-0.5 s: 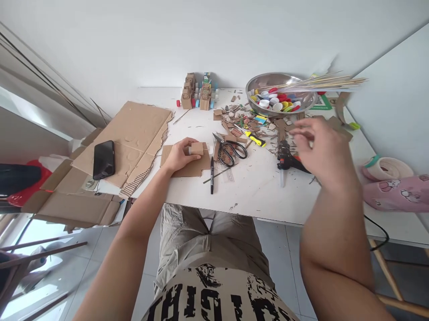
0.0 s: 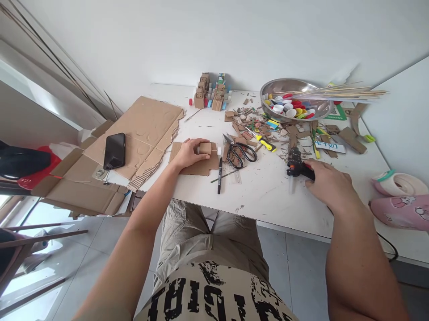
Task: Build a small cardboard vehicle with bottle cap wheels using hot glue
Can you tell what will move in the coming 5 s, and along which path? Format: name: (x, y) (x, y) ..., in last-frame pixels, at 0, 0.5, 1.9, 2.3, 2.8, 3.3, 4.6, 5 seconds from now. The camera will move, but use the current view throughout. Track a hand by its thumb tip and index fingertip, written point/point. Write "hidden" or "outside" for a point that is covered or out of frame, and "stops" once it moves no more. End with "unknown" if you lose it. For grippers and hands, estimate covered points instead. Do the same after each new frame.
small folded cardboard panel: (206, 148) (206, 147) (205, 152) (206, 150) (207, 148) (187, 124) stops
black hot glue gun: (315, 164) (328, 162) (257, 160) (256, 158) (254, 159) (239, 150) (224, 144) (226, 148)
left hand: (209, 156)/(209, 143) (206, 158)/(208, 140) (197, 159)/(207, 142) (201, 151)/(203, 140) (202, 152)/(205, 144) (185, 124)/(177, 120) (187, 127)/(180, 123) (188, 126)/(179, 123)

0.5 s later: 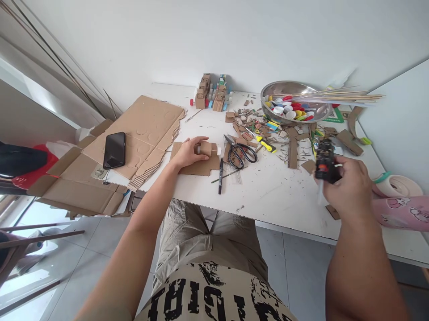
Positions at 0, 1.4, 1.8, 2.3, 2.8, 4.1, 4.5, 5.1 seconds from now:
small folded cardboard panel: (206, 148) (205, 152) (207, 150) (207, 148) (188, 125) stops
black hot glue gun: (326, 164) (257, 160) (256, 159) (255, 160) (240, 151) (224, 145) (226, 148) (225, 151)
left hand: (206, 159)/(208, 140) (197, 159)/(207, 142) (201, 152)/(203, 141) (202, 153)/(205, 144) (186, 125)/(178, 120) (189, 127)/(181, 123) stops
right hand: (306, 170)/(316, 161) (247, 161)/(239, 169) (245, 161)/(240, 171) (245, 159)/(240, 172) (227, 153)/(232, 164) (206, 148)/(222, 157) (208, 153)/(219, 157) (207, 157)/(219, 162)

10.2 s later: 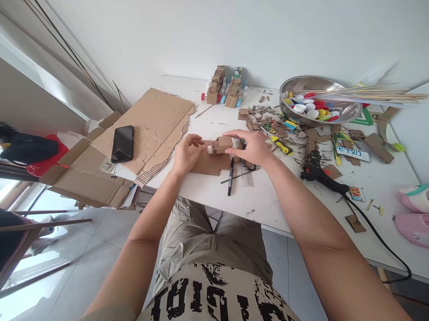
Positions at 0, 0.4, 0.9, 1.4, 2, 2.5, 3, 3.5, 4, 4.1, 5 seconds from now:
small cardboard vehicle with white cap wheels: (218, 149) (219, 148) (218, 148) (218, 148) (219, 149) (220, 149) (219, 148) (226, 145) (254, 131) stops
small folded cardboard panel: (225, 143) (222, 145) (219, 147) (219, 147) (220, 147) (221, 146) (220, 147) (224, 143) (238, 130) (235, 129) (233, 131)
left hand: (204, 147)/(199, 141) (205, 150)/(201, 147) (205, 150)/(203, 148) (207, 153)/(208, 151) (208, 153)/(212, 150) (209, 155)/(214, 151) (208, 155)/(208, 146) (222, 150)/(219, 135) (240, 130)/(240, 117) (237, 128)/(237, 118) (235, 133)/(233, 116)
right hand: (220, 149)/(217, 136) (218, 151)/(213, 140) (216, 153)/(210, 142) (216, 153)/(210, 142) (216, 152)/(209, 142) (216, 153)/(210, 144) (215, 154)/(210, 143) (217, 150)/(214, 124) (241, 134)/(245, 110) (259, 124)/(246, 115) (249, 142)/(245, 115)

